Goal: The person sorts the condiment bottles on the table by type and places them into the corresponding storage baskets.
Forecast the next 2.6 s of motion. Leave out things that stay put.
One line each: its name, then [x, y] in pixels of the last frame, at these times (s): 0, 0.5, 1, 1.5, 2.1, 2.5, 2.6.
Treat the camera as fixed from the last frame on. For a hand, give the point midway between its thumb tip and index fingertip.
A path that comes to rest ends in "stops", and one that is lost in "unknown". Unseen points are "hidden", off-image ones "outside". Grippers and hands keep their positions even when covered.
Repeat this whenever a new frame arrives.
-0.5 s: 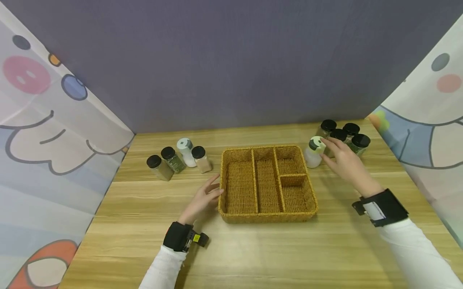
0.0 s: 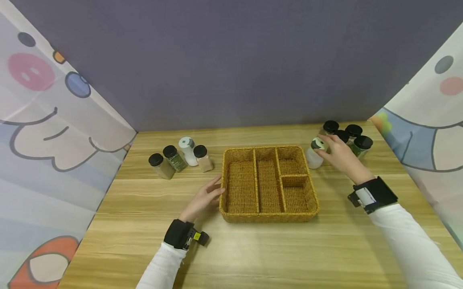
white shaker with pale green lid: [315, 153] [316, 154] [316, 154] [317, 152] [314, 141] [310, 134] [308, 133]
right hand: [321, 143] [317, 144] [317, 144] [319, 140] [316, 130] [310, 122] [307, 121]

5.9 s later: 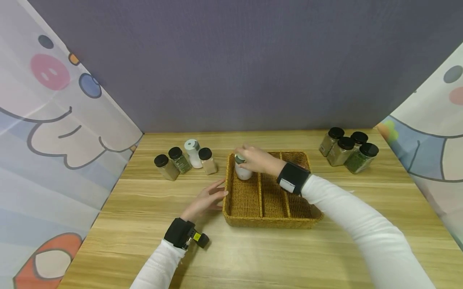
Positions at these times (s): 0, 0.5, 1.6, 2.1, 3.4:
right hand: [235, 161] [234, 161] [235, 162] [242, 154] [307, 133]

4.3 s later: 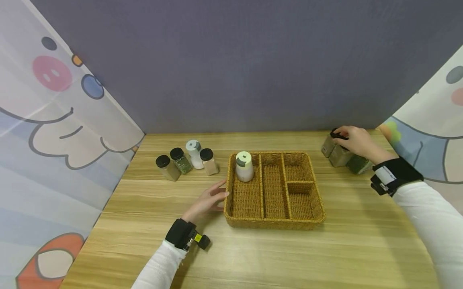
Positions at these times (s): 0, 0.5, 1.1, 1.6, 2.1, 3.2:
black-lidded jar of brown spice: [342, 153] [342, 153] [341, 154] [339, 155] [337, 155] [331, 147]
right hand: [338, 136] [345, 138] [345, 144] [343, 146] [340, 147] [335, 139]

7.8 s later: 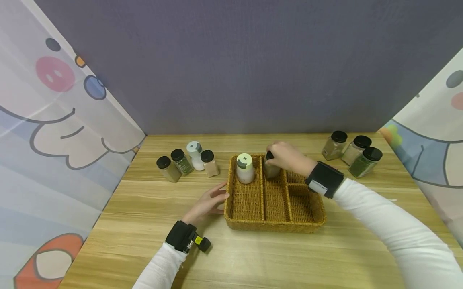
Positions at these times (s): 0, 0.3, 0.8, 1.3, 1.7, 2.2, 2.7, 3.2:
right hand: [268, 161] [269, 163] [269, 164] [269, 162] [268, 160] [271, 149] [292, 135] [307, 132]

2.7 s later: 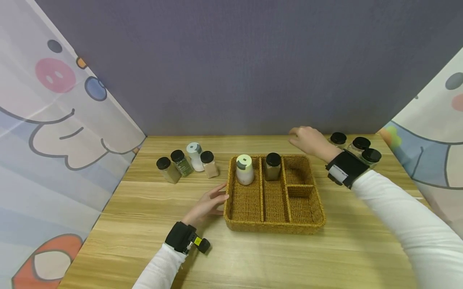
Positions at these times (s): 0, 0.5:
right hand: [291, 136] [306, 133]

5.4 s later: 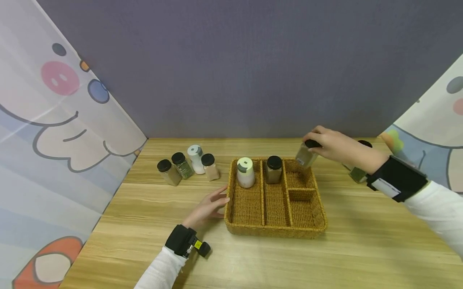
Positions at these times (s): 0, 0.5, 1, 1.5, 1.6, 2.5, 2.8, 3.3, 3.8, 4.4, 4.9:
black-lidded labeled jar of brown spice: [307, 153] [297, 163] [289, 170] [282, 175] [281, 177] [276, 184] [277, 186] [275, 188] stops
right hand: [309, 147] [298, 157] [289, 165] [282, 172] [281, 174] [275, 183] [276, 185] [275, 188] [275, 189] [274, 191] [274, 193]

